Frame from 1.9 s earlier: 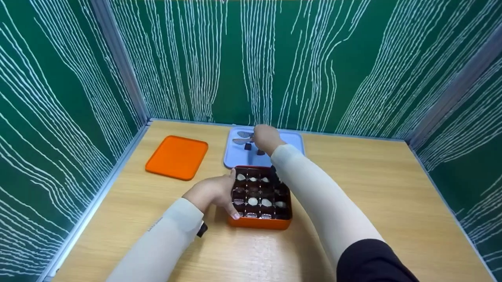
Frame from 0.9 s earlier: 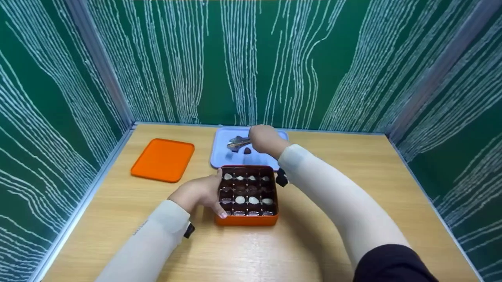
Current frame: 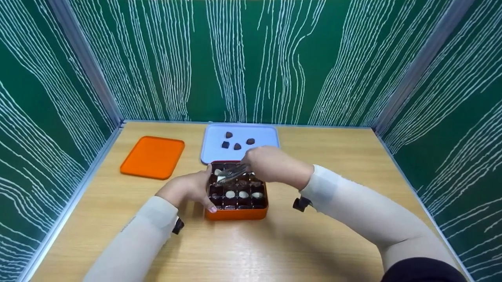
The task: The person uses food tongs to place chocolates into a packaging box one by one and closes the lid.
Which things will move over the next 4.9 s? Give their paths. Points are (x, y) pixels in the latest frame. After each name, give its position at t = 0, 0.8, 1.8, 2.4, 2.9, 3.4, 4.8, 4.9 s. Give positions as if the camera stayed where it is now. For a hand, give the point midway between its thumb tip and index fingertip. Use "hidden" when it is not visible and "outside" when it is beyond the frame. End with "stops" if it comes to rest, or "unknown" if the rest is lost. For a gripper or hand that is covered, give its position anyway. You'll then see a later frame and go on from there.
metal food tongs: (235, 172) (223, 183) (260, 144) (268, 138) (265, 140) (273, 148) (267, 196) (266, 196)
white chocolate: (219, 179) (213, 190) (215, 195) stops
dark oval chocolate: (250, 141) (250, 141) (250, 141) (250, 141) (250, 141) (256, 149) (256, 202) (256, 202)
right hand: (259, 168) (247, 178) (275, 149) (282, 137) (283, 140) (290, 148) (294, 188) (292, 187)

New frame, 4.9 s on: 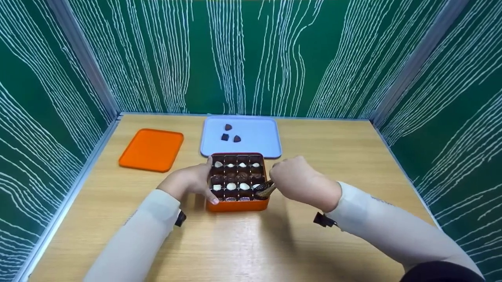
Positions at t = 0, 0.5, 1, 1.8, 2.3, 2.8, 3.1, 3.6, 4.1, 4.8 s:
metal food tongs: (268, 187) (265, 189) (256, 137) (250, 137) (257, 147) (264, 183) (263, 186) (261, 186) (262, 164) (242, 133)
dark teardrop chocolate: (237, 139) (237, 139) (237, 139) (237, 138) (238, 148) (245, 189) (244, 193) (244, 195) stops
right hand: (294, 178) (290, 174) (272, 144) (265, 141) (273, 151) (282, 182) (279, 186) (278, 187) (279, 165) (257, 137)

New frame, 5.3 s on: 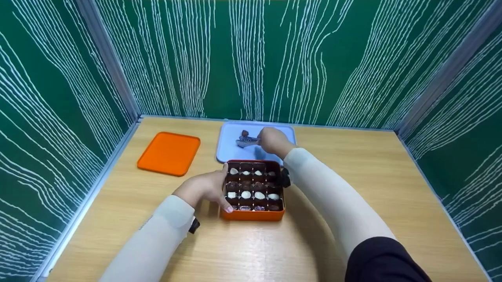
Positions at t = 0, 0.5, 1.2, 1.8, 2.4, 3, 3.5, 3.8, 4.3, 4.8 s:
metal food tongs: (253, 141) (263, 148) (263, 194) (261, 197) (259, 173) (262, 135) (256, 133) (259, 134) (260, 154) (253, 193)
dark square chocolate: (241, 143) (246, 151) (245, 203) (246, 205) (248, 209) stops
dark heart-shaped chocolate: (245, 133) (245, 133) (245, 133) (245, 133) (245, 133) (245, 133) (245, 131) (246, 132) (242, 154) (235, 202)
right hand: (270, 143) (278, 149) (281, 191) (278, 195) (278, 171) (278, 141) (270, 139) (273, 138) (276, 156) (272, 189)

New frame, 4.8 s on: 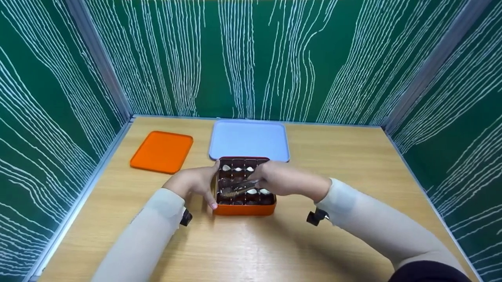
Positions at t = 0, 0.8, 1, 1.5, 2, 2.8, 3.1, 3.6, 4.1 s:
metal food tongs: (244, 186) (243, 180) (253, 170) (287, 143) (311, 141) (310, 141) (317, 144) stops
dark heart-shaped chocolate: (225, 193) (241, 201) stops
right hand: (262, 183) (265, 179) (273, 170) (301, 146) (323, 145) (320, 149) (299, 151) (291, 163) (291, 167)

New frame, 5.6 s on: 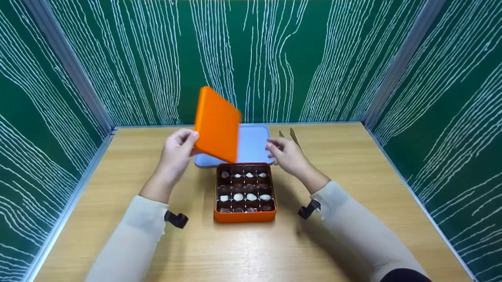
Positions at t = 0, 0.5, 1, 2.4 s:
orange square box lid: (217, 125) (249, 148) (246, 176) (245, 189)
left hand: (210, 133) (232, 159) (228, 189) (228, 194)
right hand: (277, 141) (283, 142) (279, 163) (276, 175)

